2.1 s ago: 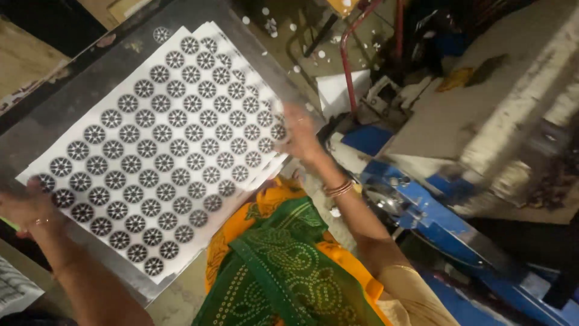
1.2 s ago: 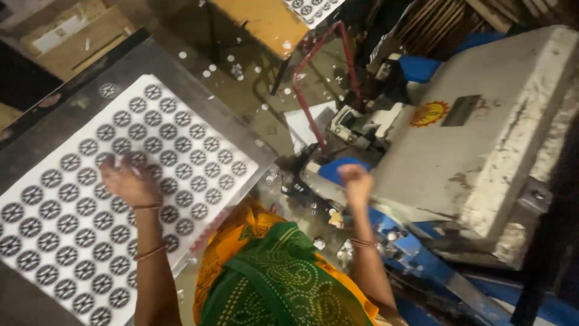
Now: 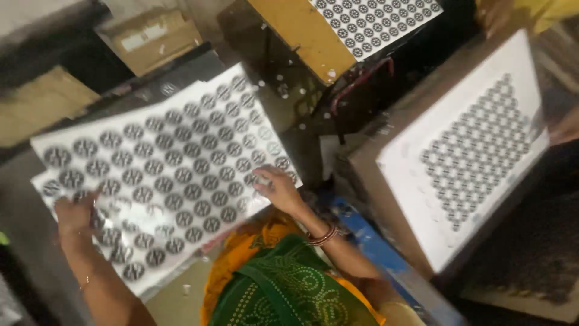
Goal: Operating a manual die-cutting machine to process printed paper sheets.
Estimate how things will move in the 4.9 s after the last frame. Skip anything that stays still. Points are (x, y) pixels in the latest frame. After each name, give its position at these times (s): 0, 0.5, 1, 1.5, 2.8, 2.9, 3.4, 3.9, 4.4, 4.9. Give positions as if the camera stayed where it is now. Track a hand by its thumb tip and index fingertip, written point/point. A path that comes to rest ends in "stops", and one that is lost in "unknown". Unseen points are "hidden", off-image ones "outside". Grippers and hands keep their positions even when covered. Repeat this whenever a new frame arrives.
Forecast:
white sheet printed with black wheels: (167, 172) (153, 200) (152, 193) (164, 185) hidden hidden hidden hidden hidden hidden
white sheet printed with black wheels: (475, 149) hidden hidden hidden (169, 199) (168, 203) (174, 199) (152, 201) stops
white sheet printed with black wheels: (375, 20) (375, 20) (375, 20) (375, 20) hidden hidden hidden hidden (432, 173) (195, 180)
left hand: (101, 189)/(89, 194) (64, 179)/(48, 177) (70, 175)/(58, 168) (247, 157)/(244, 146) (57, 203)/(33, 205) (62, 196)/(34, 197) (70, 174)/(66, 177) (182, 173)/(175, 166) (332, 192)/(332, 183) (111, 194)/(106, 196)
right hand: (257, 184)/(257, 171) (260, 205)/(260, 165) (264, 200)/(262, 172) outside/(562, 227) (243, 175)/(252, 155) (250, 172)/(262, 150) (274, 209)/(275, 183) (452, 217)/(443, 215) (388, 180)/(405, 173) (269, 202)/(269, 189)

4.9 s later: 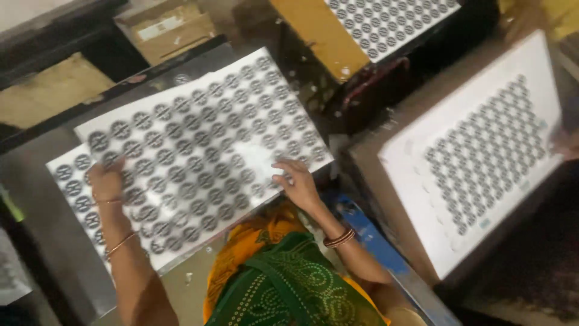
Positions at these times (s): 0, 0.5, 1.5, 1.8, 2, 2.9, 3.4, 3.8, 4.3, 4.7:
white sheet printed with black wheels: (204, 154) (164, 177) (173, 176) (173, 176) (173, 176) hidden hidden hidden hidden hidden
white sheet printed with black wheels: (484, 154) hidden hidden (521, 191) (403, 151) (159, 176) (164, 181) (151, 182) stops
white sheet printed with black wheels: (391, 20) (391, 20) (391, 20) (391, 20) (391, 20) hidden hidden hidden (498, 171) (314, 142)
left hand: (124, 162)/(119, 163) (65, 164)/(42, 161) (252, 154)/(247, 142) (339, 181)/(343, 170) (343, 169)/(342, 159) (66, 165)/(35, 167) (80, 150)/(71, 147) (207, 160)/(199, 148) (331, 182)/(333, 172) (241, 148)/(241, 139)
right hand: (273, 178)/(273, 166) (261, 196)/(267, 151) (540, 235)/(534, 231) (489, 183)/(506, 188) (363, 163)/(377, 151) (248, 185)/(258, 144) (266, 194)/(274, 167) (387, 207)/(380, 209) (443, 174)/(462, 179) (296, 182)/(298, 169)

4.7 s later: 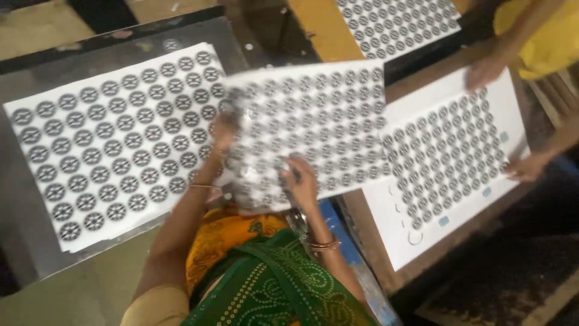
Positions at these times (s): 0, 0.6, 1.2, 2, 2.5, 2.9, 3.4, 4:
white sheet printed with black wheels: (308, 134) (106, 143) (127, 152) (151, 160) (151, 160) hidden hidden hidden
white sheet printed with black wheels: (443, 156) hidden hidden (495, 214) (280, 139) (115, 148) (142, 155) (131, 146)
left hand: (230, 129)/(231, 120) (21, 121)/outside (47, 108)/(32, 108) (310, 187)/(312, 176) (199, 132)/(197, 124) (25, 148)/(17, 150) (36, 109)/(26, 110) (160, 129)/(148, 116)
right hand: (282, 171)/(286, 158) (205, 173)/(228, 141) (247, 188)/(261, 158) (493, 244)/(496, 239) (286, 181)/(287, 172) (212, 179)/(218, 160) (244, 191)/(256, 158) (322, 201)/(322, 202)

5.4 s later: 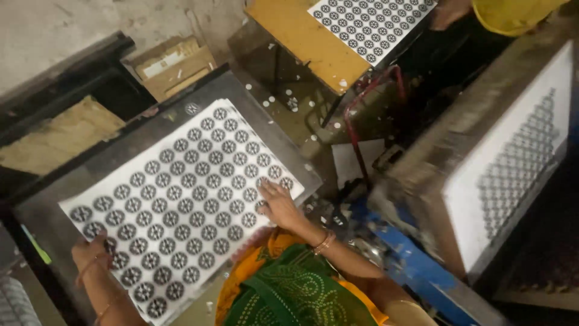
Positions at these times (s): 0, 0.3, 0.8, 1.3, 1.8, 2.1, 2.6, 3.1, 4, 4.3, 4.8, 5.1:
white sheet printed with black wheels: (181, 210) (182, 217) (193, 207) (184, 204) (184, 204) (184, 204) hidden hidden hidden hidden hidden hidden
white sheet printed with black wheels: (516, 163) hidden hidden hidden (421, 168) (308, 160) (155, 217) (172, 211) (208, 208) (208, 208) hidden hidden
white sheet printed with black wheels: (373, 23) (373, 23) (373, 23) (373, 23) (373, 23) (373, 23) hidden hidden (536, 182) (394, 164) (156, 208) (127, 214)
left hand: (102, 230)/(93, 241) (89, 203)/(67, 198) (106, 192)/(90, 190) (267, 179)/(264, 165) (355, 186)/(354, 181) (236, 177)/(232, 175) (70, 237)/(48, 246) (93, 199)/(81, 198) (337, 190)/(337, 180) (342, 178)/(342, 173) (97, 235)/(94, 235) (65, 244)/(47, 225)
right hand: (258, 207)/(260, 186) (281, 221)/(278, 175) (295, 206)/(298, 182) (501, 215)/(497, 211) (381, 180)/(387, 170) (325, 192)/(323, 179) (243, 216)/(244, 183) (277, 214)/(280, 182) (559, 203)/(551, 205) (362, 184)/(371, 170) (246, 207)/(244, 194) (238, 210)/(241, 179)

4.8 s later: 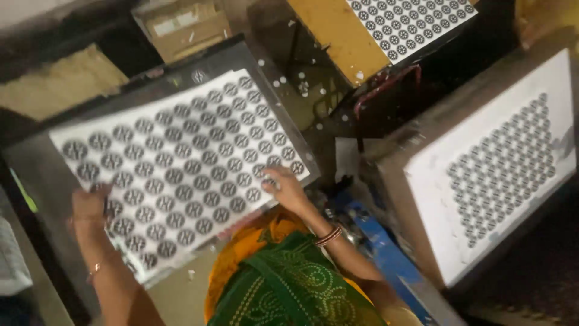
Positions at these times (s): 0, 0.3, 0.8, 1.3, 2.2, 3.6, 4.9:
white sheet printed with black wheels: (181, 168) (152, 168) (173, 169) (202, 175) (202, 175) hidden hidden
white sheet printed with black wheels: (502, 168) hidden hidden hidden (324, 150) (194, 175) hidden
white sheet printed with black wheels: (412, 23) (412, 23) (412, 23) (412, 23) (412, 23) hidden (211, 168)
left hand: (112, 184)/(109, 183) (80, 186)/(64, 164) (109, 141)/(82, 134) (246, 151)/(239, 136) (244, 156)/(239, 145) (202, 154)/(183, 142) (143, 171)/(136, 171)
right hand: (264, 185)/(263, 172) (255, 187)/(264, 157) (288, 197)/(300, 171) (443, 227)/(440, 227) (325, 194)/(329, 180) (342, 207)/(341, 205) (288, 191)/(291, 174)

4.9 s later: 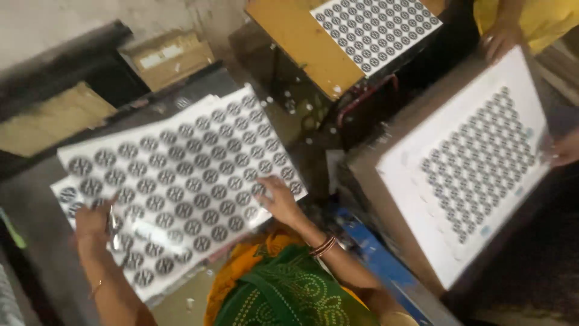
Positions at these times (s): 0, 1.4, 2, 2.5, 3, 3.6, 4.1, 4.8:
white sheet printed with black wheels: (181, 186) (172, 199) (172, 199) hidden hidden hidden hidden hidden
white sheet printed with black wheels: (478, 163) hidden (379, 171) (162, 190) (170, 204) stops
white sheet printed with black wheels: (375, 29) (375, 29) (375, 29) (375, 29) (375, 29) (375, 29) (375, 29) (243, 160)
left hand: (115, 198)/(108, 199) (239, 167)/(234, 154) (323, 187)/(324, 182) (93, 208)/(92, 208) (80, 187)/(67, 191) (159, 177)/(143, 168) (300, 189)/(298, 179) (168, 166)/(165, 165)
right hand: (257, 197)/(259, 179) (483, 223)/(480, 225) (338, 185)/(358, 171) (256, 202)/(256, 186) (276, 216)/(274, 176) (314, 213)/(317, 202) (568, 225)/(572, 225) (290, 196)/(289, 185)

